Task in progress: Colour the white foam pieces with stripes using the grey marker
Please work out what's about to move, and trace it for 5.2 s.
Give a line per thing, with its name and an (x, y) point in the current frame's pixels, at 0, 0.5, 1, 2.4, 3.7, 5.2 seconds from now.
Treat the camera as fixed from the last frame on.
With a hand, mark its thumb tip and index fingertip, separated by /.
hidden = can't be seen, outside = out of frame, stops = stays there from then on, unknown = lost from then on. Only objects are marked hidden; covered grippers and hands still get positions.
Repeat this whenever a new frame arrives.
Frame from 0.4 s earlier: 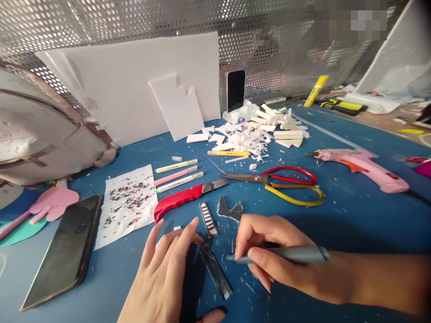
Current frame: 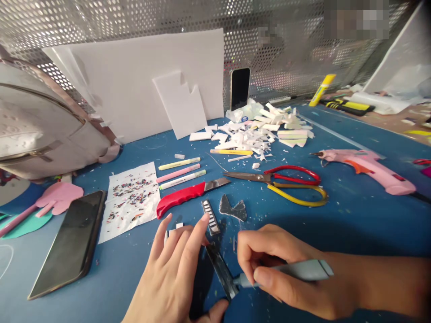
grey marker: (286, 274) (275, 280) (275, 282) (277, 278) (288, 285) (279, 260)
left hand: (222, 287)/(204, 220) (225, 287)/(210, 219) (233, 297)/(209, 217) (233, 306)/(210, 222) (230, 302)/(206, 217) unknown
right hand: (251, 282)/(261, 285) (243, 283)/(267, 287) (245, 285)/(269, 290) (243, 278)/(264, 291) (245, 287)/(260, 296) (252, 254)/(271, 266)

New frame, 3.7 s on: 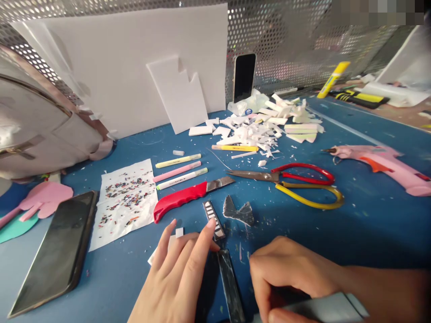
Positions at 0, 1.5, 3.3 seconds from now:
grey marker: (310, 310) (298, 280) (303, 312)
right hand: (258, 312)/(275, 320) (264, 270)/(288, 286) (277, 311)/outside

